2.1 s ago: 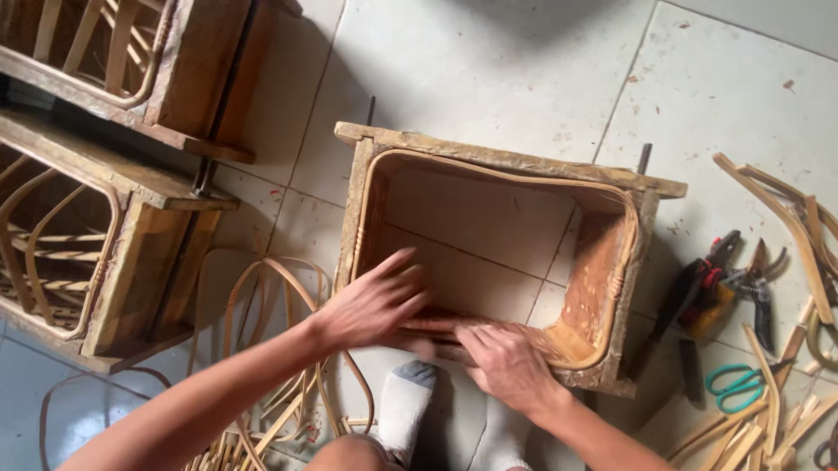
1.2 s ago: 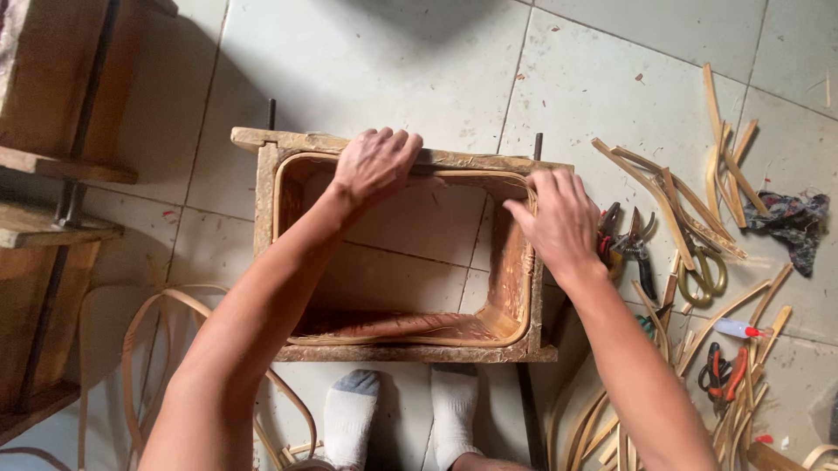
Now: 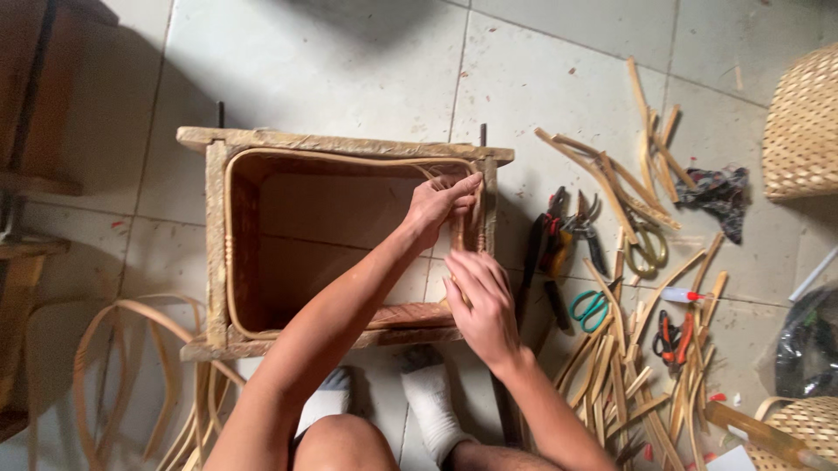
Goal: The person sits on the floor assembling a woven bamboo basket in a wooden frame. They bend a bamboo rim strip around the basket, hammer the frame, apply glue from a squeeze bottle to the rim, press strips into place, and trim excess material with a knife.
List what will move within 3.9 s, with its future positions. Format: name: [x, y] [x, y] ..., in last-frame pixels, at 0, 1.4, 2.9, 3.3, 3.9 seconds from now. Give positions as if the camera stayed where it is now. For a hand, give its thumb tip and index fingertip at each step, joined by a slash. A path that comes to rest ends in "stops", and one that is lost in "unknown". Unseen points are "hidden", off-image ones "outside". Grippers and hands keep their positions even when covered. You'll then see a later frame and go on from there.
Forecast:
teal-handled scissors: [589, 309] [575, 304] [465, 173] [462, 169] [454, 168]
left hand: [476, 176]/[472, 184] [416, 170]/[421, 172] [435, 172]/[443, 178] [436, 177]/[445, 178] [427, 186]/[437, 188]
right hand: [454, 280]/[455, 261] [566, 290]/[572, 293] [442, 188]/[491, 175] [443, 180]/[484, 175] [437, 181]/[486, 174]

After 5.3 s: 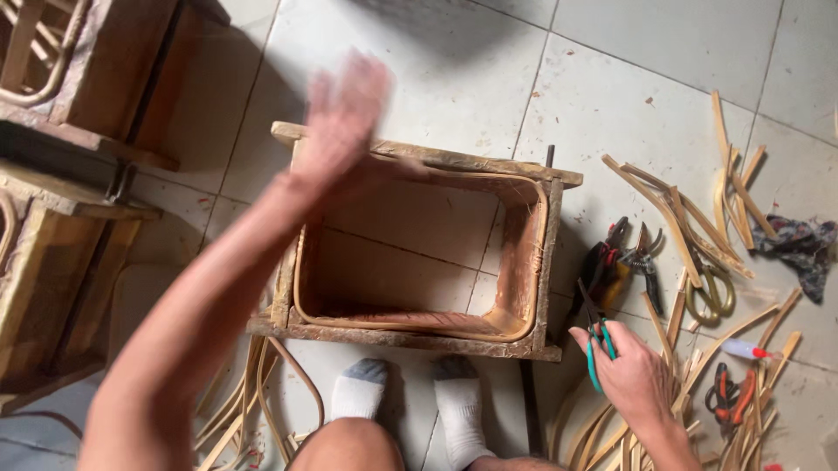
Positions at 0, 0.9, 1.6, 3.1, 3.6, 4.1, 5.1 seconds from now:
empty wooden mold frame: [419, 242] [425, 247] [434, 242] [416, 259] [450, 133] [448, 156] [450, 153]
teal-handled scissors: [598, 343] [592, 410] stops
left hand: [338, 106]/[386, 65] [457, 186]/[439, 148] [463, 187]/[450, 147] [265, 119]/[299, 161] [180, 101]/[248, 120] [254, 202]/[303, 202] [303, 395]/[298, 367]
right hand: [576, 335]/[603, 338] [580, 376]/[593, 359] [339, 332]/[337, 314] [586, 179]/[555, 189] [692, 184]/[637, 183] [611, 240]/[581, 240] [408, 235]/[410, 209]

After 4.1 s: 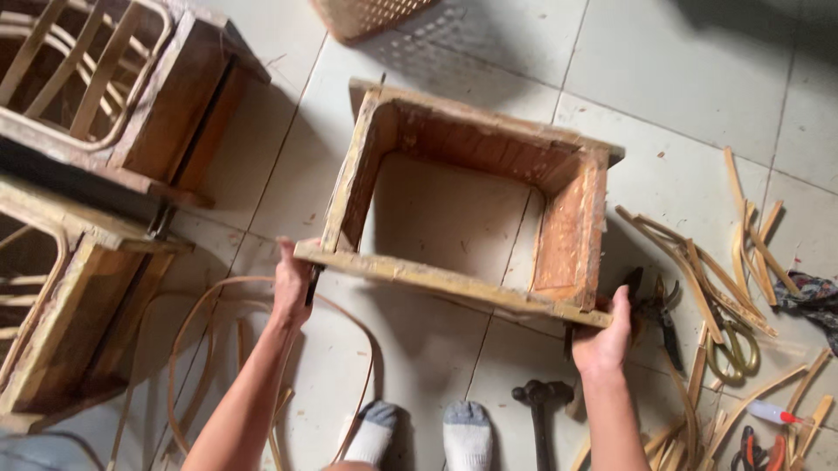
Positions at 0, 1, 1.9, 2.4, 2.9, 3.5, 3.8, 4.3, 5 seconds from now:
empty wooden mold frame: [465, 203] [466, 200] [472, 207] [466, 224] [444, 236] stops
bamboo rim hoop: [268, 373] [268, 373] [222, 419] [109, 450] outside [482, 192] [480, 204] [457, 206] [455, 189]
left hand: [282, 239]/[326, 240] [312, 433]/[309, 403] outside/[307, 465] [283, 467]/[275, 468] outside [384, 319]/[382, 294] [396, 316]/[395, 291] [379, 338]/[370, 285] [386, 302]/[370, 283]
right hand: [627, 289]/[597, 288] [424, 276]/[427, 251] [448, 299]/[460, 259] [450, 306]/[449, 281] [426, 322]/[431, 282] [621, 297]/[611, 272] [611, 282]/[598, 260] [588, 243]/[591, 227] [593, 187]/[604, 188]

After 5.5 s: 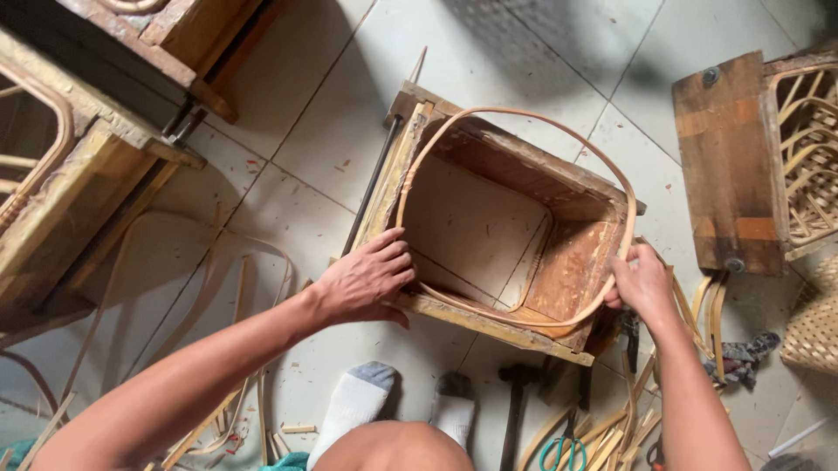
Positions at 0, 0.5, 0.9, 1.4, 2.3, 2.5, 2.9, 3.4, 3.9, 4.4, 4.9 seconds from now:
empty wooden mold frame: [498, 229] [498, 229] [498, 229] [498, 229] [498, 229] [498, 229] [498, 229] [498, 229] [498, 229] [498, 229] [499, 247]
bamboo rim hoop: [515, 216] [509, 220] [498, 224] [502, 227] [580, 174] [586, 179] [585, 186] [559, 186] [536, 205] [506, 212] [481, 201]
left hand: [407, 327]/[405, 274] [387, 309]/[399, 272] [377, 313]/[390, 282] [389, 313]/[390, 284] [366, 237]/[369, 207] [428, 216]/[456, 212] [413, 180]/[406, 210] [377, 176]/[379, 204] [440, 298]/[454, 250] [402, 319]/[406, 275] [395, 321]/[403, 273]
right hand: [614, 262]/[623, 266] [597, 269]/[604, 277] [585, 287]/[587, 289] [587, 272]/[597, 280] [664, 250]/[664, 269] [660, 265]/[655, 280] [671, 266]/[667, 273] [667, 266]/[665, 269] [622, 264]/[623, 269] [595, 252]/[603, 258] [578, 289]/[591, 278]

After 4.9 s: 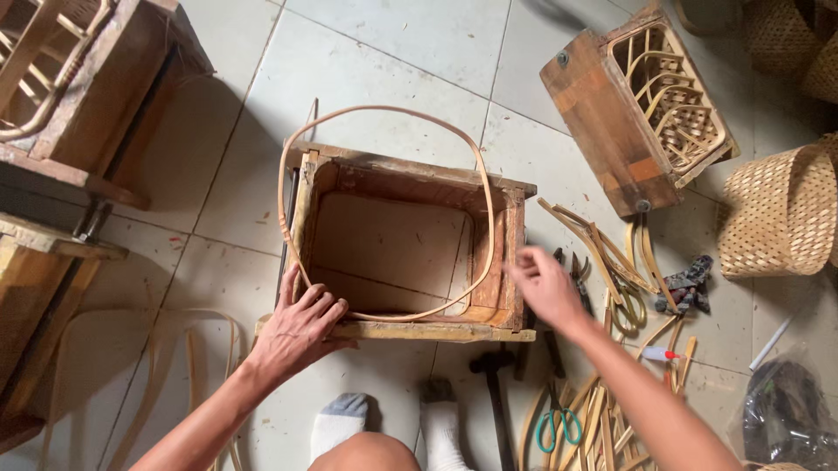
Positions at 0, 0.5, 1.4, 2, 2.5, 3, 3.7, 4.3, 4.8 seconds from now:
empty wooden mold frame: [406, 246] [403, 252] [426, 18] outside stops
bamboo rim hoop: [386, 213] [380, 216] outside outside outside hidden hidden hidden hidden
wooden mold frame with woven basket and braces: [639, 111] [639, 111] [639, 111] [639, 111] [639, 111] [639, 111] [646, 110] [631, 117] [522, 147]
left hand: [349, 346]/[344, 299] [343, 347]/[335, 308] [413, 53]/[390, 22] [417, 69]/[416, 3] [340, 289]/[323, 248] [351, 289]/[335, 251] [392, 189]/[376, 160] [397, 188]/[378, 156] [410, 201]/[389, 155]
right hand: [506, 267]/[519, 254] [478, 350]/[485, 313] [423, 218]/[438, 200] [424, 215]/[436, 200] [419, 248]/[431, 229] [434, 253]/[444, 235] [589, 120]/[626, 98] [577, 123]/[601, 127] [443, 197]/[472, 183]

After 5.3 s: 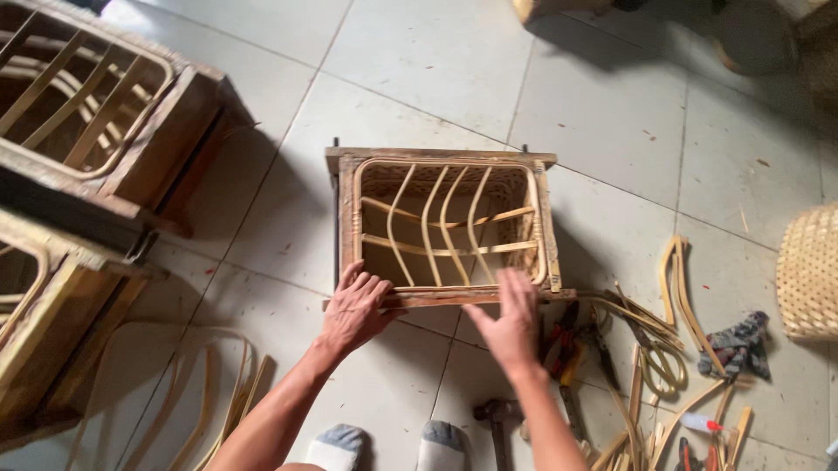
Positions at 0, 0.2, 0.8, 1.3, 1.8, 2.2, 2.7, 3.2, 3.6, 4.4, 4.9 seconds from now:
wooden mold frame with woven basket and braces: [445, 226] [447, 228] [415, 267] [413, 261] [399, 293] [401, 293] [408, 289] [407, 285] [409, 280] stops
dark metal hammer: [496, 424] [496, 424] [496, 424] [513, 432] [504, 397] [463, 377] [396, 373] [325, 370] [266, 358] [276, 284] [272, 273]
left hand: [403, 313]/[387, 293] [402, 312]/[386, 293] [370, 360]/[373, 326] [384, 357]/[395, 327] [351, 402]/[372, 370] [352, 402]/[377, 369] [320, 396]/[349, 366] [274, 340]/[292, 329] [265, 346]/[295, 332] [273, 338]/[304, 332] [282, 336]/[305, 334]
right hand: [468, 308]/[501, 270] [491, 312]/[506, 279] [489, 431]/[510, 412] [509, 446]/[519, 441] [521, 447]/[520, 433] [488, 421]/[491, 394] [437, 415]/[434, 381] [394, 404]/[378, 365] [343, 381]/[328, 344] [343, 299]/[331, 270] [336, 289]/[326, 261]

